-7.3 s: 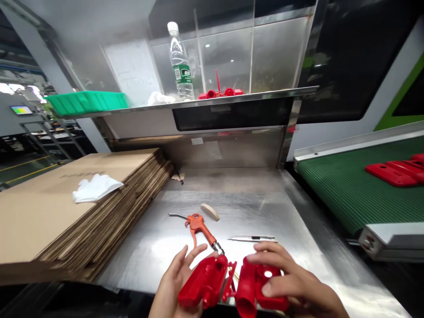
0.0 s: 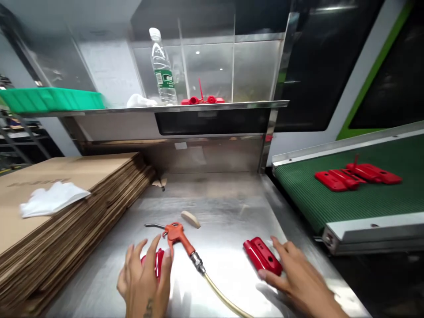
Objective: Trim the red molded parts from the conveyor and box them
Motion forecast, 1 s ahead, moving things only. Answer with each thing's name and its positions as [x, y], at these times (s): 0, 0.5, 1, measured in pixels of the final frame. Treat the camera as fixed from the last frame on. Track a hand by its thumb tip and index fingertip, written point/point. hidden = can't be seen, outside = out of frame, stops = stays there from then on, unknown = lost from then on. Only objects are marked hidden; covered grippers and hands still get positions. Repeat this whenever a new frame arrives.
red molded plastic part: [154, 264] [149, 280] [149, 280]
red molded plastic part: [262, 257] [250, 312] [235, 315]
left hand: [167, 253]/[164, 239] [224, 258]/[248, 259] [215, 298]/[224, 267]
right hand: [263, 263]/[270, 237] [257, 293]/[255, 245] outside/[233, 287]

